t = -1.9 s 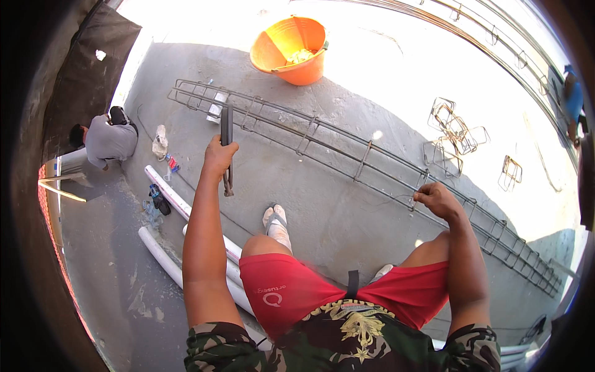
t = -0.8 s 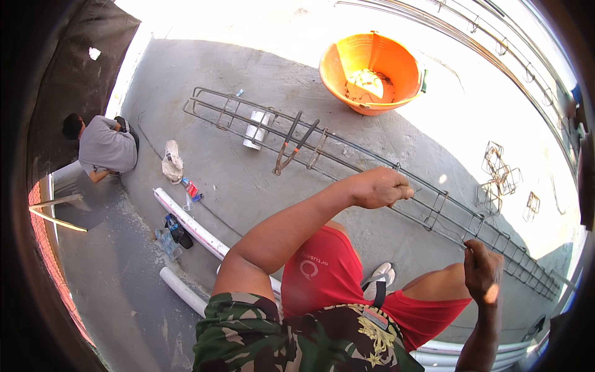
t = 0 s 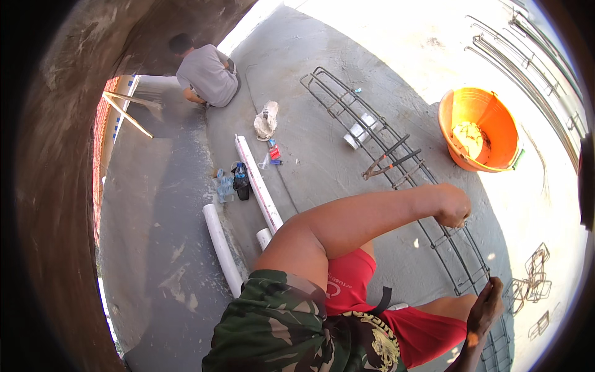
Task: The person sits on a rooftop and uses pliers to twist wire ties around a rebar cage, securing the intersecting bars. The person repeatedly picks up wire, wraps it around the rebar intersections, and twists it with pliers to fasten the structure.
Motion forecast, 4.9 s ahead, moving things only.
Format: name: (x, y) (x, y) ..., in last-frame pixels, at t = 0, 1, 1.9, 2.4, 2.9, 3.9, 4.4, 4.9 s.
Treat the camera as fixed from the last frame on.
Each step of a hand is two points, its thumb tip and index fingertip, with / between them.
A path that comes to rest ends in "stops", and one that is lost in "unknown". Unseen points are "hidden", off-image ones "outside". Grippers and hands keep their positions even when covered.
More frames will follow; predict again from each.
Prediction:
thin tie wire: (476, 253) (482, 244) (456, 241) (453, 240) stops
left hand: (456, 226)/(451, 220) (487, 233)/(481, 232) (455, 232)/(455, 230) (454, 231)/(454, 228) (440, 234)/(444, 233) (445, 229)/(444, 230) (445, 228)/(445, 228) (441, 235)/(442, 228)
right hand: (489, 284)/(490, 279) (466, 271)/(464, 269) (441, 244)/(439, 240) (441, 240)/(438, 237) (444, 237)/(438, 239) (443, 234)/(441, 238) (443, 236)/(441, 240) (446, 240)/(443, 240)

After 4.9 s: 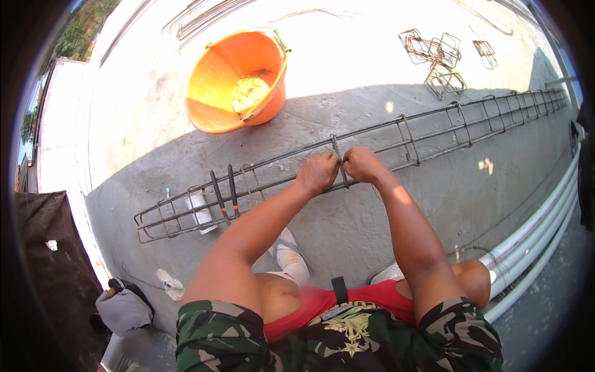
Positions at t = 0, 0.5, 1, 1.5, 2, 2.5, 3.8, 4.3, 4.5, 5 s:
black-handled pliers: (228, 199) (228, 199) (228, 199) (228, 199) (228, 199) (228, 199) (228, 199) (230, 192) (266, 155) (387, 148)
thin tie wire: (341, 162) (343, 163) (340, 166) (335, 162) (338, 161) (346, 157) (360, 180) (360, 180) (356, 172) (346, 151)
left hand: (338, 168)/(332, 165) (340, 161)/(335, 162) (333, 175)/(330, 172) (329, 164)/(327, 171) (336, 157)/(334, 158) (342, 163)/(340, 160) (257, 162)/(248, 156) (235, 204)/(227, 187) (261, 162)/(261, 136) (348, 159)/(345, 155)
right hand: (348, 164)/(347, 165) (351, 167)/(350, 168) (342, 165)/(344, 169) (339, 166)/(344, 168) (339, 165)/(344, 169) (355, 156)/(358, 160) (333, 129)/(340, 117) (260, 159)/(247, 138) (283, 145)/(282, 130) (391, 150)/(389, 134)

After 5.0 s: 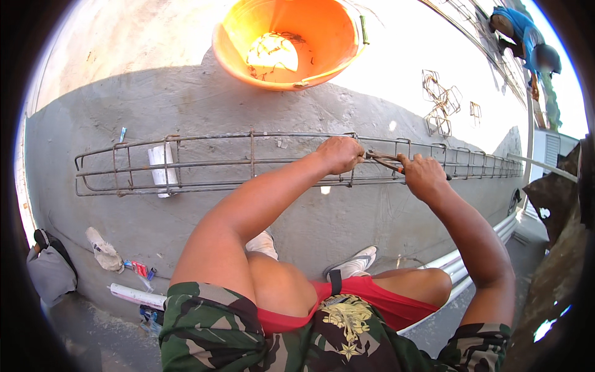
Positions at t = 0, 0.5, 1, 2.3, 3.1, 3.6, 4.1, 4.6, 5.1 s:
black-handled pliers: (400, 166) (393, 165) (381, 167) (396, 168) (395, 174) (395, 170) (393, 135) (351, 125) (336, 153)
thin tie wire: (364, 154) (366, 155) (386, 191) (363, 211) (325, 222) (338, 210) (355, 195) (375, 113) (431, 145)
left hand: (361, 160)/(356, 156) (363, 160)/(360, 157) (369, 174)/(377, 162) (387, 177)/(392, 162) (386, 178)/(388, 164) (386, 178)/(389, 160) (367, 151)/(366, 142) (326, 129)/(323, 126) (319, 160)/(317, 152)
right hand: (404, 169)/(403, 154) (390, 174)/(393, 151) (399, 180)/(398, 180) (417, 177)/(421, 174) (411, 185)/(421, 173) (405, 183)/(418, 174) (423, 131)/(435, 114) (403, 133)/(398, 131) (481, 152)/(476, 148)

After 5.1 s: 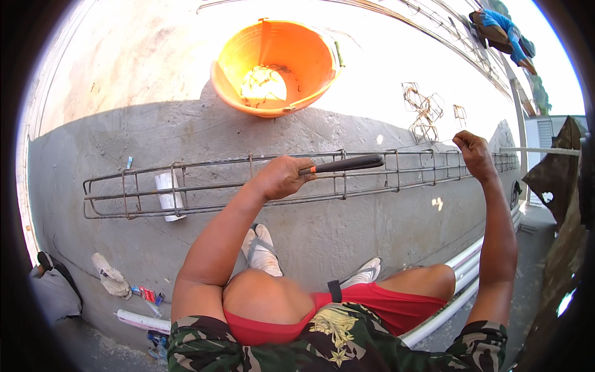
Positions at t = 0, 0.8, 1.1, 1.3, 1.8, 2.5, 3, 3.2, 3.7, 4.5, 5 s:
black-handled pliers: (325, 167) (322, 137) (329, 161) (333, 159) (335, 141) (322, 173) (344, 180) (366, 181) (372, 176) (371, 181) (371, 181)
thin tie wire: (409, 146) (350, 198) (389, 198) (376, 198) (359, 156) (243, 184) (174, 286) (182, 282) (193, 176) (277, 185) (264, 182)
left hand: (311, 175)/(308, 169) (330, 157)/(327, 140) (327, 181)/(322, 149) (345, 174)/(344, 148) (352, 157)/(350, 159) (217, 194)/(215, 189) (169, 278)/(165, 269) (177, 278)/(174, 269) (189, 179)/(182, 159) (265, 177)/(266, 178) (257, 174)/(253, 174)
right hand: (459, 145)/(455, 142) (359, 206)/(361, 205) (396, 201)/(399, 201) (387, 199)/(391, 198) (372, 162)/(373, 164) (340, 170)/(325, 158) (356, 194)/(364, 188) (362, 195)/(375, 191) (368, 176)/(364, 176) (283, 196)/(281, 193) (270, 192)/(268, 192)

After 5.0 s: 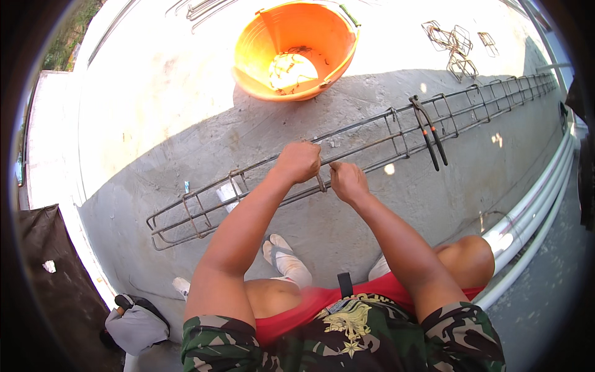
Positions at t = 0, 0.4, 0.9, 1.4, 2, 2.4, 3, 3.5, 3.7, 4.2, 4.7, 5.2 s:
thin tie wire: (325, 162) (316, 167) (316, 168) (316, 168) (315, 170) (314, 170) (314, 166) (315, 165) (317, 166) (314, 162) (312, 162) (322, 156)
left hand: (316, 156)/(312, 158) (308, 162)/(307, 162) (309, 167)/(306, 172) (307, 176)/(305, 177) (305, 186)/(304, 185) (310, 175)/(304, 166) (314, 162)/(310, 156) (306, 169)/(311, 162) (303, 179)/(314, 165) (306, 174)/(321, 163) (311, 168)/(311, 156) (322, 163)/(318, 162)
right hand: (335, 171)/(332, 171) (325, 177)/(319, 175) (322, 172)/(320, 174) (324, 169)/(326, 170) (320, 170)/(323, 171) (317, 169)/(323, 170) (316, 169)/(321, 171) (317, 168)/(322, 171) (318, 167)/(323, 169) (320, 160)/(322, 160) (320, 171)/(327, 172) (393, 157)/(400, 155)

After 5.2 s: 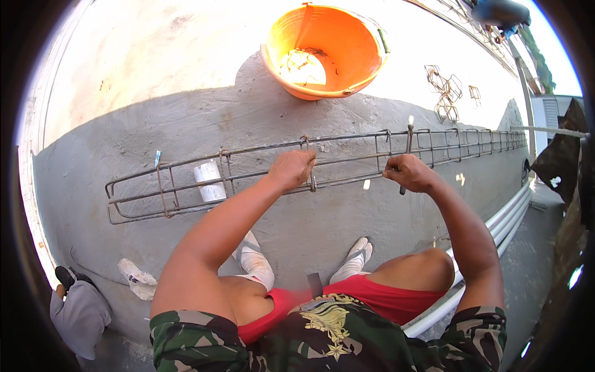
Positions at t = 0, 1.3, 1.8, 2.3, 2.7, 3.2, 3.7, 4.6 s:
black-handled pliers: (407, 156) (385, 166) (365, 152) (358, 154) (367, 153) (379, 155) (380, 161) (385, 154)
thin tie wire: (316, 156) (325, 106) (344, 91) (362, 120) (404, 107) (458, 152) (375, 135) (434, 211)
left hand: (316, 164)/(310, 162) (321, 107)/(317, 117) (329, 115)/(324, 120) (339, 143)/(340, 136) (357, 164)/(352, 142) (356, 178)/(368, 151) (369, 179)/(367, 150) (367, 171)/(369, 145)
right hand: (386, 172)/(390, 172) (401, 179)/(386, 155) (366, 164)/(351, 141) (362, 158)/(364, 159) (357, 165)/(362, 163) (369, 155)/(366, 140) (364, 181)/(376, 173) (377, 161)/(380, 153)

